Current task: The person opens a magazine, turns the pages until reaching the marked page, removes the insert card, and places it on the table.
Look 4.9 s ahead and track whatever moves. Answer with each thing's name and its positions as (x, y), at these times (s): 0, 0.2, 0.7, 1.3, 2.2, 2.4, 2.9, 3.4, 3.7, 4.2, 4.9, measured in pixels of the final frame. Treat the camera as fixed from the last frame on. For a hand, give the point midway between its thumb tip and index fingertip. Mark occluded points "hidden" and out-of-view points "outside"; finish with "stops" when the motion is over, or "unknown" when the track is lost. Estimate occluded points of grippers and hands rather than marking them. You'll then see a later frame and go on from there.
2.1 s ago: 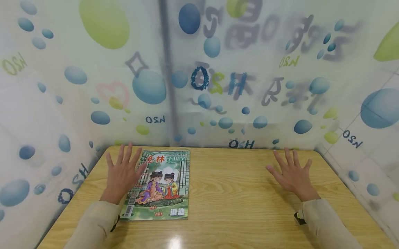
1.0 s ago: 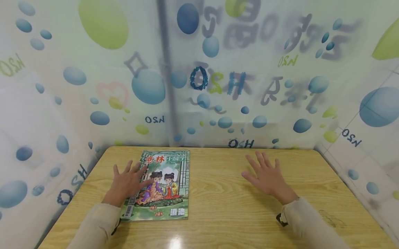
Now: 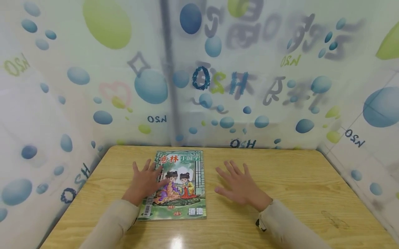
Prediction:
illustrated magazine: (175, 185) (181, 185) (192, 185) (199, 185) (207, 186) stops
left hand: (162, 174) (167, 173) (178, 174) (185, 174) (209, 193) (214, 198) (216, 203) (216, 203) unknown

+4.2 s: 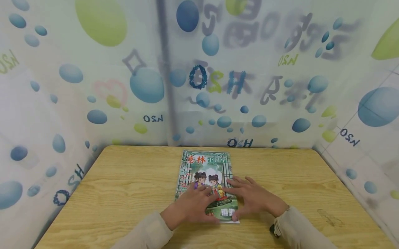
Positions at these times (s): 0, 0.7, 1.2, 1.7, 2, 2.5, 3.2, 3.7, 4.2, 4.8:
illustrated magazine: (205, 186) (205, 186) (205, 186) (203, 186) (198, 184) (190, 184) stops
left hand: (217, 208) (217, 195) (202, 189) (190, 192) (190, 181) (179, 189) (179, 191) (179, 191) (187, 196) (186, 197)
right hand: (223, 202) (230, 182) (228, 189) (223, 204) (222, 204) (222, 205) (222, 204) (222, 203) (219, 198) (223, 178)

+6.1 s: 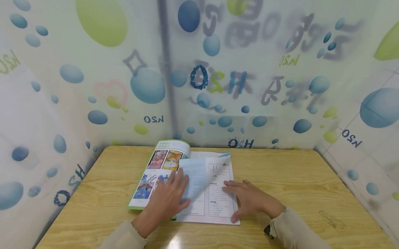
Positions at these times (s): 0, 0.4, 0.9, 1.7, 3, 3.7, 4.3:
left hand: (186, 188) (187, 187) (186, 190) (182, 192) (184, 193) (189, 202) (188, 200)

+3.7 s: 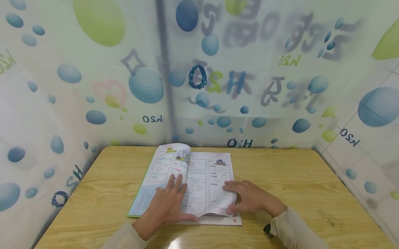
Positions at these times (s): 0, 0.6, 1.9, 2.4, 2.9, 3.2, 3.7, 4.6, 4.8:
left hand: (188, 202) (187, 200) (191, 195) (191, 197) (185, 195) (182, 195) (183, 193) (186, 195) (192, 199)
right hand: (220, 199) (221, 197) (226, 193) (224, 205) unknown

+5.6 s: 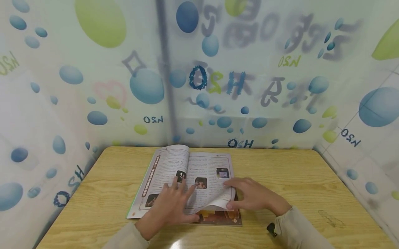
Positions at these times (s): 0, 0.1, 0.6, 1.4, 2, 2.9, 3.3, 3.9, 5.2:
left hand: (194, 201) (193, 199) (190, 190) (194, 194) (189, 189) (184, 192) (184, 194) stops
right hand: (221, 193) (223, 190) (231, 175) (225, 205) stops

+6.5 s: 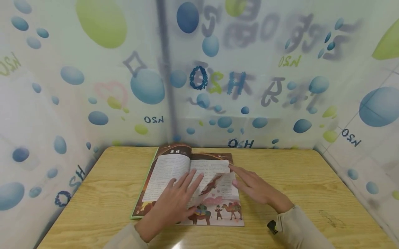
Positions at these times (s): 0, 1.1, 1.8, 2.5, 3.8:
left hand: (197, 193) (194, 192) (188, 197) (186, 193) (186, 194)
right hand: (228, 173) (221, 195) (223, 200) (222, 192) (208, 182)

